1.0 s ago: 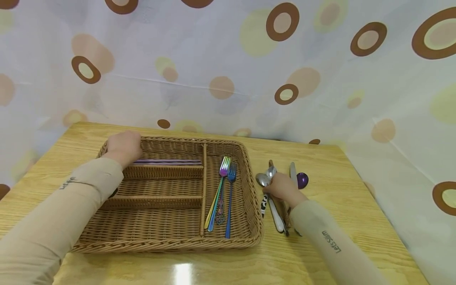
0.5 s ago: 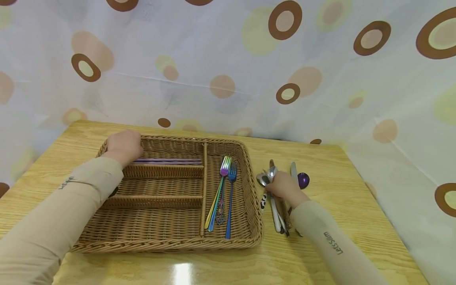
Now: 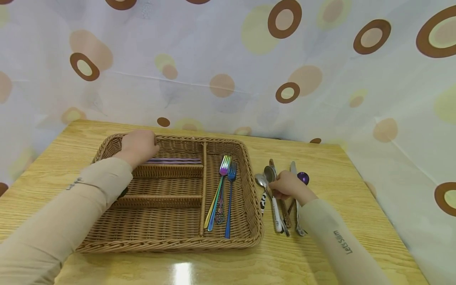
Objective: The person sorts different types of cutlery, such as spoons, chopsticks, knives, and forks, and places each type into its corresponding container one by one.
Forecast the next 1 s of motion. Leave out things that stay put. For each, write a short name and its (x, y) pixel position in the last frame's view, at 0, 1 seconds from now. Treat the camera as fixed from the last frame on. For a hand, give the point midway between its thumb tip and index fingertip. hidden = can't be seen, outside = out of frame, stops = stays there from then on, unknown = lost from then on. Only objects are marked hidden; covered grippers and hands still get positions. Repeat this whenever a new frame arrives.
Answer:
white-handled spoon: (274, 200) (271, 183)
left hand: (161, 149) (188, 149)
right hand: (276, 188) (272, 174)

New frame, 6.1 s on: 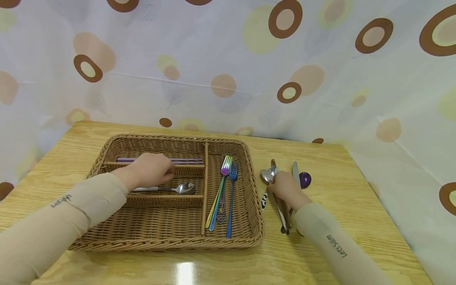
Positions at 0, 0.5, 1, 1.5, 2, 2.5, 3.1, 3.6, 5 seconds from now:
long silver spoon: (276, 203) (276, 200) (274, 191) (265, 178) (251, 174) (247, 171) (235, 166) (211, 161) (160, 181)
left hand: (177, 177) (185, 176) (191, 176) (205, 173) (221, 176) (244, 193) (225, 184) (198, 174) (147, 184)
right hand: (276, 187) (274, 183) (272, 174) (265, 164) (256, 160) (252, 158) (249, 157) (262, 158) (270, 190)

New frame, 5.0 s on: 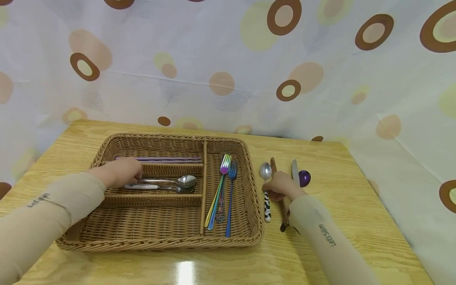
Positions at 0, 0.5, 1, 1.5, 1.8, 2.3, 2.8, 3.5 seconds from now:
spoon with cow-print handle: (266, 192) (267, 190) (266, 189) (266, 183) (264, 179) (257, 174) (248, 172) (237, 171)
left hand: (145, 183) (144, 183) (146, 182) (179, 168) (190, 169) (208, 173) (217, 178) (239, 192)
right hand: (270, 189) (269, 187) (268, 185) (267, 180) (266, 176) (259, 172) (251, 169) (241, 167)

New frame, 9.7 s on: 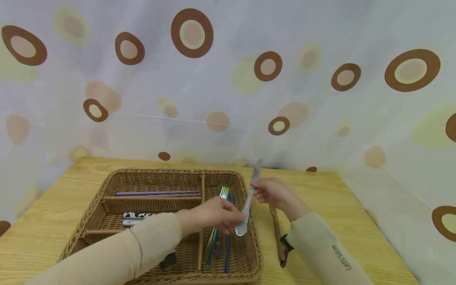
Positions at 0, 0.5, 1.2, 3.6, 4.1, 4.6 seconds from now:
ornate silver knife: (250, 198) (236, 190) (164, 219) hidden hidden (132, 269)
copper knife: (276, 225) (276, 225) (276, 225) (276, 222) (276, 221) (275, 215)
left hand: (249, 217) (229, 205) (139, 222) unknown
right hand: (254, 184) (264, 173) (283, 184) (276, 211) (276, 206) (276, 201)

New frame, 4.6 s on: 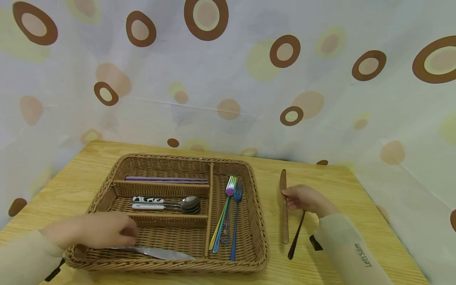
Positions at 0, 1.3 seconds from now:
copper knife: (284, 207) (251, 195)
right hand: (285, 193) (258, 181)

